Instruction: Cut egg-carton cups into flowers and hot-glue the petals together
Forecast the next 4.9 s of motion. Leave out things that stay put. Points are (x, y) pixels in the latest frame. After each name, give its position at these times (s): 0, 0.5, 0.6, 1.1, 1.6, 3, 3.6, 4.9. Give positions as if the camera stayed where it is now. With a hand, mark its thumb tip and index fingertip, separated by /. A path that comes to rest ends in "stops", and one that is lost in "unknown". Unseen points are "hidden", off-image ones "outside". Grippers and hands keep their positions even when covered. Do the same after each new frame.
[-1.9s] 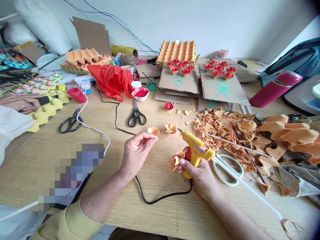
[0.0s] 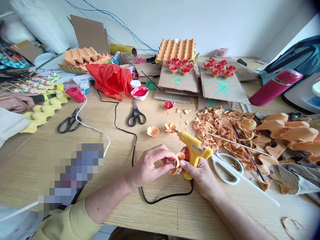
yellow hot glue gun: (194, 149) (194, 150) (194, 150) (192, 150) (193, 149) (207, 146) (190, 155) (196, 153)
orange egg-carton flower bud: (177, 163) (177, 166) (177, 166) (177, 168) (177, 164) (169, 154) (168, 157) (169, 158)
left hand: (175, 164)/(177, 164) (176, 168)/(177, 166) (176, 169)/(177, 166) (177, 173)/(178, 168) (176, 168)/(177, 163) (169, 156)/(168, 153) (170, 159)/(170, 158) (170, 160)/(171, 159)
right hand: (180, 162)/(181, 166) (180, 164)/(179, 159) (180, 164)/(179, 159) (180, 166)/(179, 157) (180, 165)/(179, 159) (195, 151)/(192, 149) (178, 163)/(176, 157) (185, 162)/(181, 160)

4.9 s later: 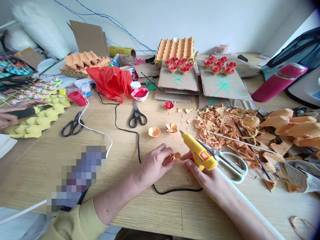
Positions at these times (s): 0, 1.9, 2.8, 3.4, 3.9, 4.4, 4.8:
yellow hot glue gun: (198, 153) (201, 175) (205, 175) (201, 156) (200, 156) stops
orange egg-carton flower bud: (171, 158) (170, 154) (169, 152) (174, 160) (178, 163) (178, 166) (176, 165)
left hand: (172, 160)/(173, 159) (171, 156)/(174, 154) (169, 153)/(172, 151) (175, 162)/(173, 161) (178, 167)/(179, 166) (180, 173)/(178, 168) (181, 172)/(178, 167)
right hand: (187, 161)/(183, 159) (192, 182)/(189, 175) (195, 184)/(193, 185) (182, 162)/(187, 159) (182, 165)/(185, 161) stops

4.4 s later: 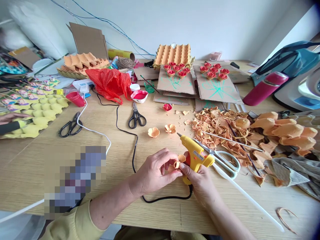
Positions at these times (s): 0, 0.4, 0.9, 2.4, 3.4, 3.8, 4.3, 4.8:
yellow hot glue gun: (195, 155) (196, 153) (196, 154) (207, 154) (203, 152) stops
orange egg-carton flower bud: (177, 163) (176, 163) (174, 163) (174, 161) (176, 157) (176, 159) stops
left hand: (179, 170)/(178, 166) (180, 169)/(178, 164) (177, 167)/(175, 166) (176, 163)/(177, 163) (172, 157)/(177, 150) (172, 161)/(179, 153) (178, 168)/(179, 158) (179, 166)/(180, 160)
right hand: (181, 163)/(183, 161) (181, 162)/(184, 160) (180, 163)/(184, 159) (187, 159)/(191, 153) (184, 161)/(189, 154) (183, 160)/(188, 155) (183, 160)/(186, 158) (183, 162)/(186, 157)

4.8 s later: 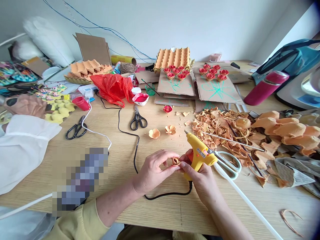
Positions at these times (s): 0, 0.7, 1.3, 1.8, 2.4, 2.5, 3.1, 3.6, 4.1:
yellow hot glue gun: (200, 152) (201, 153) (204, 155) (203, 153) (203, 153) (203, 153) (205, 153) (203, 156) (207, 170)
orange egg-carton flower bud: (176, 161) (177, 162) (178, 162) (178, 163) (178, 162) (178, 162) (178, 162) (173, 160) (168, 150)
left hand: (179, 166)/(179, 160) (179, 165)/(181, 160) (177, 168)/(184, 156) (175, 163)/(180, 156) (177, 162)/(180, 156) (177, 162)/(180, 156) (181, 171)/(182, 157) (172, 164)/(176, 157) (167, 154)/(172, 147)
right hand: (182, 161)/(185, 158) (182, 162)/(185, 159) (185, 160)/(188, 157) (182, 162)/(186, 158) (182, 161)/(187, 158) (182, 161)/(186, 158) (183, 159)/(188, 158) (186, 161)/(186, 158) (195, 177)/(195, 182)

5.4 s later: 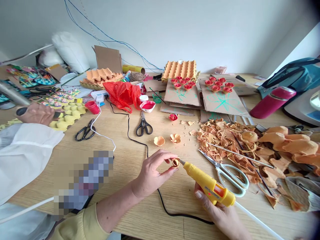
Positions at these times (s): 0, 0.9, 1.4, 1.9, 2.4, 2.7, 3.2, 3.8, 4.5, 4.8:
yellow hot glue gun: (207, 185) (204, 188) (202, 184) (202, 163) stops
orange egg-carton flower bud: (175, 163) (176, 163) (175, 161) (178, 167) (180, 170) stops
left hand: (175, 166)/(179, 158) (176, 165)/(179, 158) (174, 165)/(177, 159) (178, 171)/(181, 164) (181, 173)/(182, 170) (181, 174)/(182, 170) (182, 172)/(182, 170) (182, 174)/(184, 171) (182, 174)/(182, 173) (183, 175)/(184, 170)
right hand: (196, 193)/(193, 188) (193, 189)/(198, 199) (196, 185)/(201, 193) (185, 172)/(190, 168) (186, 173)/(190, 168) stops

